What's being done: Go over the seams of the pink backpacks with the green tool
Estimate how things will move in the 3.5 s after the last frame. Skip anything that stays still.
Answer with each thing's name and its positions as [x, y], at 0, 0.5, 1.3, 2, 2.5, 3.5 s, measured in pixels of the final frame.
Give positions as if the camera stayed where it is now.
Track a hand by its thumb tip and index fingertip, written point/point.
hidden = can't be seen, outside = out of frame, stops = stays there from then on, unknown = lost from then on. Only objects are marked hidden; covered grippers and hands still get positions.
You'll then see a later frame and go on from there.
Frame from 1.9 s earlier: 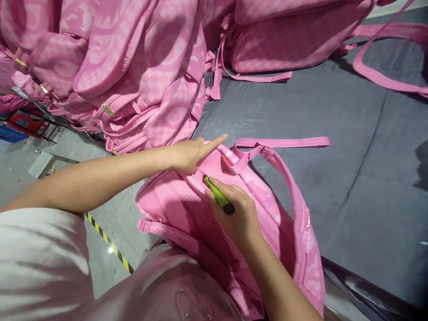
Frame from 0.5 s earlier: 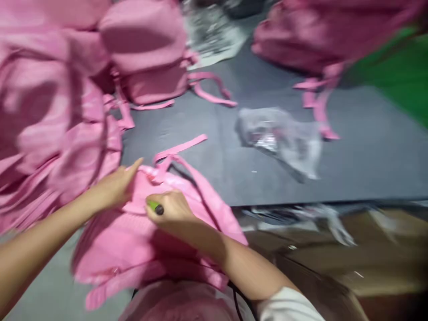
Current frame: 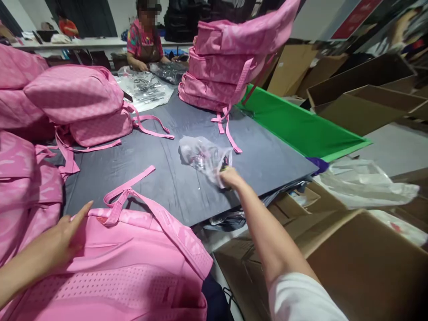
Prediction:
green pen-shaped tool: [224, 169] [217, 182] [246, 182] [197, 252] [154, 219] [79, 252]
pink backpack: [120, 267] [122, 283] [111, 288] [100, 315] [109, 297] [102, 285]
black card tag: hidden hidden [236, 185] [169, 236] [129, 225] hidden
left hand: [78, 238]/[89, 203] [79, 238]/[97, 201] [81, 235]/[96, 200] [158, 236]/[161, 218] [90, 259]/[82, 236] [70, 269]/[47, 244]
right hand: [215, 169]/[217, 170] [209, 182]/[213, 177] [230, 169]/[231, 171] [180, 243]/[169, 244] [137, 221]/[136, 222] [84, 262]/[79, 260]

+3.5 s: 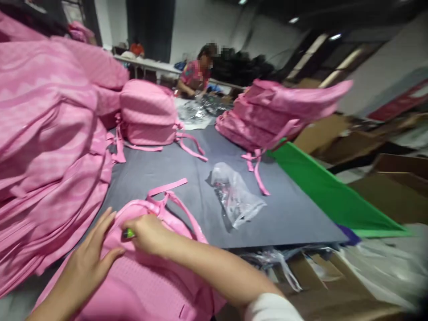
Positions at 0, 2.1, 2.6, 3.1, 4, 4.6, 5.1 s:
green pen-shaped tool: [128, 234] hidden [253, 261] [226, 296] [176, 295] [230, 266] [220, 238]
pink backpack: [144, 272] [150, 81] stops
pink backpack: [43, 116] [15, 116] hidden [158, 318] [162, 248] [165, 232] [166, 228]
left hand: [122, 245]/[115, 216] [85, 141]/[44, 98] unknown

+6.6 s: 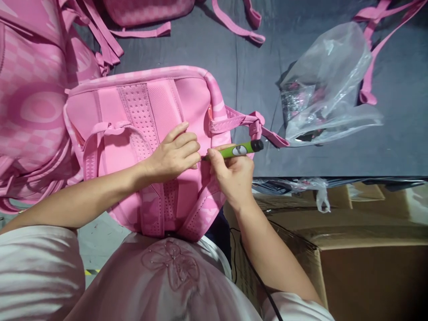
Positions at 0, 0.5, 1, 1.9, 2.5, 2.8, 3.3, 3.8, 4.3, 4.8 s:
green pen-shaped tool: [235, 151] [235, 148] [239, 143] outside [204, 220] [205, 193] [197, 180] [182, 180] stops
pink backpack: [150, 152] [150, 149] [153, 146] [182, 264] [182, 207] [180, 197] [177, 192] [173, 191] [170, 190] [169, 189]
left hand: [199, 162]/[192, 158] [202, 164]/[193, 160] [204, 166]/[194, 159] [180, 252]/[142, 242] [172, 167]/[194, 119] [173, 163]/[203, 131] [173, 159]/[194, 124] [171, 159]/[188, 122] [175, 156]/[187, 123] [177, 157]/[188, 123]
right hand: [211, 147]/[209, 159] [211, 144]/[216, 168] [211, 145]/[216, 166] [193, 271]/[196, 320] [184, 216]/[180, 198] [189, 191]/[188, 181] [187, 184]/[180, 174] [177, 182]/[168, 174] [173, 183]/[172, 174] [169, 179]/[170, 176]

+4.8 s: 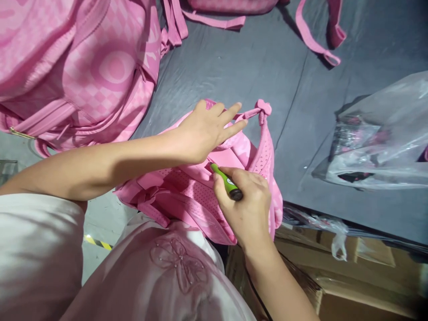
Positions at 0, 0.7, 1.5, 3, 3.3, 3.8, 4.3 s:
green pen-shaped tool: [227, 182] [229, 183] [228, 182] [190, 176] [193, 177] [188, 175] [188, 175]
pink backpack: [201, 183] [202, 180] [202, 183] [214, 197] [209, 197] [202, 194] [202, 194]
left hand: [220, 155]/[246, 123] [210, 145]/[243, 122] [209, 142]/[242, 122] [165, 151]/[207, 112] stops
right hand: [213, 174]/[212, 170] [215, 174]/[215, 169] [215, 174]/[215, 171] [183, 174]/[179, 165] [182, 172]/[181, 165] [179, 173]/[178, 165] [182, 177]/[172, 166]

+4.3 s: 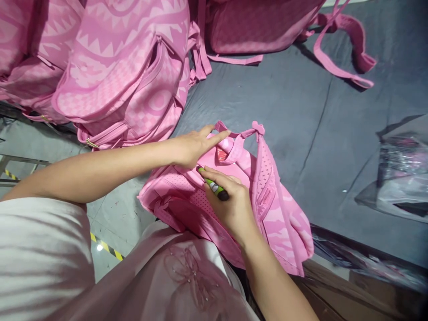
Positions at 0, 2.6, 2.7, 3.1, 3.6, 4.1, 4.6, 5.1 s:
green pen-shaped tool: [213, 184] hidden outside [302, 183] [263, 224] [266, 204] [224, 187] [205, 187]
pink backpack: [226, 203] [231, 212] [227, 221] [215, 222] [201, 211] [201, 211] [220, 203] [217, 208]
black card tag: hidden hidden outside [251, 170] [220, 196] [222, 184] [213, 180] hidden
left hand: [190, 161]/[229, 133] [193, 162]/[233, 133] [193, 162]/[231, 132] [197, 163]/[232, 132] [223, 181]/[230, 157] [211, 178]/[209, 183] [189, 190]/[179, 152] [185, 182]/[178, 154]

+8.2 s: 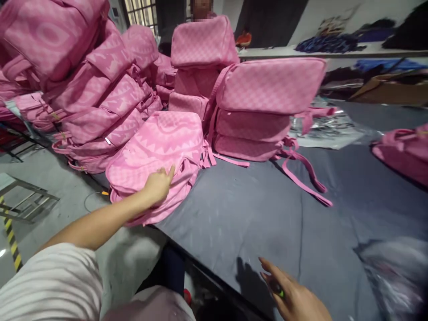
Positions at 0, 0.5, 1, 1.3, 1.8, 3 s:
green pen-shaped tool: [278, 289] outside outside outside outside outside
pink backpack: [160, 156] hidden [204, 285] [206, 306] [231, 302] [229, 256]
left hand: [169, 182]/[173, 164] [27, 151]/[45, 115] unknown
right hand: [274, 284]/[257, 262] outside/[258, 281] outside/[270, 319] outside outside/[220, 300] [288, 305]/[282, 304]

